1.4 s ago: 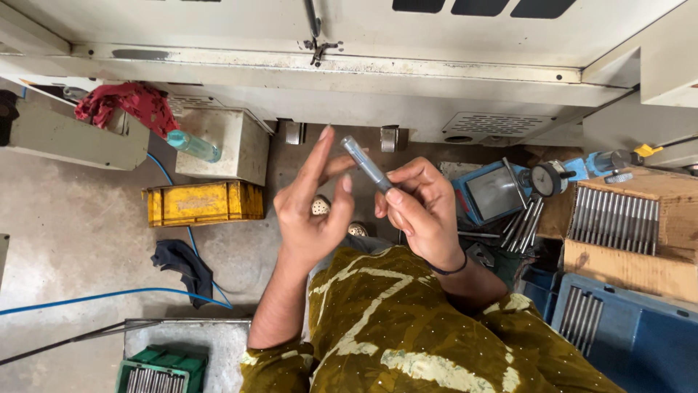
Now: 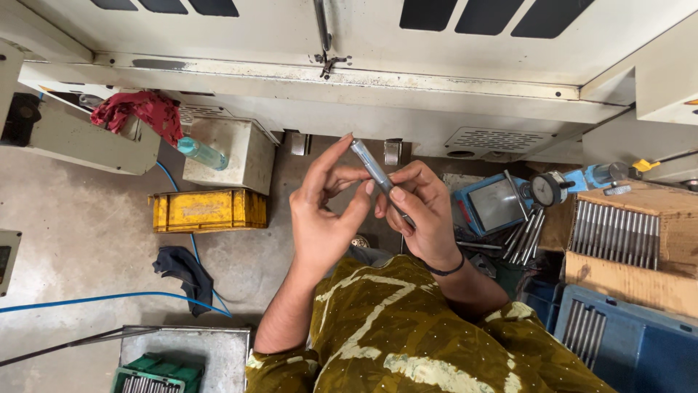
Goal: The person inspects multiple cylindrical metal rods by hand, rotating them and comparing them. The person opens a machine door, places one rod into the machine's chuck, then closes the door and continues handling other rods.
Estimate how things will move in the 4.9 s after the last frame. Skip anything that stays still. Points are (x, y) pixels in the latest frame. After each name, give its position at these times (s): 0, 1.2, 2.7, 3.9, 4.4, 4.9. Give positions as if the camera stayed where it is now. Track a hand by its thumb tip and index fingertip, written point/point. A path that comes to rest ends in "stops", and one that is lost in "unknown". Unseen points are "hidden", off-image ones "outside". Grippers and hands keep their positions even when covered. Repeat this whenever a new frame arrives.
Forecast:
cylindrical steel rod: (383, 182) (375, 185) (384, 183) (381, 191) (379, 201) (377, 202)
left hand: (367, 186)/(346, 136) (356, 186)/(333, 140) (334, 162)/(316, 143) (350, 185)/(345, 147) (366, 203)/(357, 165) (360, 201)/(354, 163)
right hand: (402, 188)/(394, 183) (391, 190)/(388, 182) (397, 177)/(374, 189) (399, 181)/(373, 198) (397, 192)/(382, 199) (397, 195)/(379, 195)

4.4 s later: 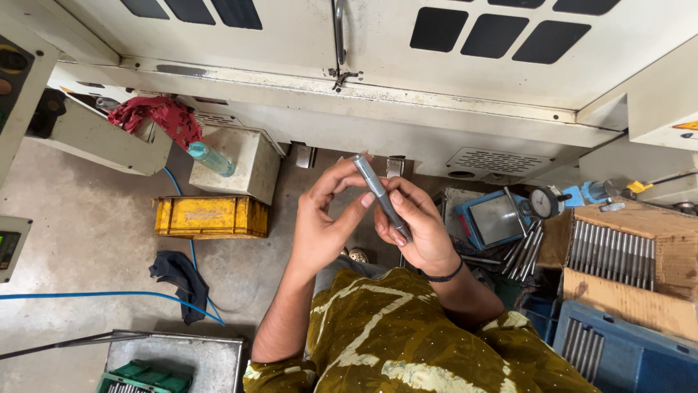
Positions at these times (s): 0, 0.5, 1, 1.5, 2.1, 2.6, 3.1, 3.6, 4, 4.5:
cylindrical steel rod: (383, 198) (381, 198) (390, 176) (378, 165) (360, 184) (388, 181) (408, 189) (447, 196) (458, 228) (471, 254)
left hand: (370, 198)/(364, 161) (365, 195)/(362, 158) (339, 181)/(341, 153) (331, 174)/(328, 145) (326, 175)/(322, 147) (368, 155)/(372, 132) (393, 152)/(400, 143) (413, 168)/(419, 175) (426, 206)/(433, 212) (368, 212)/(371, 219)
right hand: (400, 191)/(385, 197) (400, 194)/(383, 193) (407, 174)/(383, 179) (394, 165)/(371, 171) (375, 180)/(354, 187) (402, 176)/(381, 182) (419, 183)/(392, 186) (456, 216)/(454, 195) (450, 225)/(462, 217) (472, 247)/(476, 249)

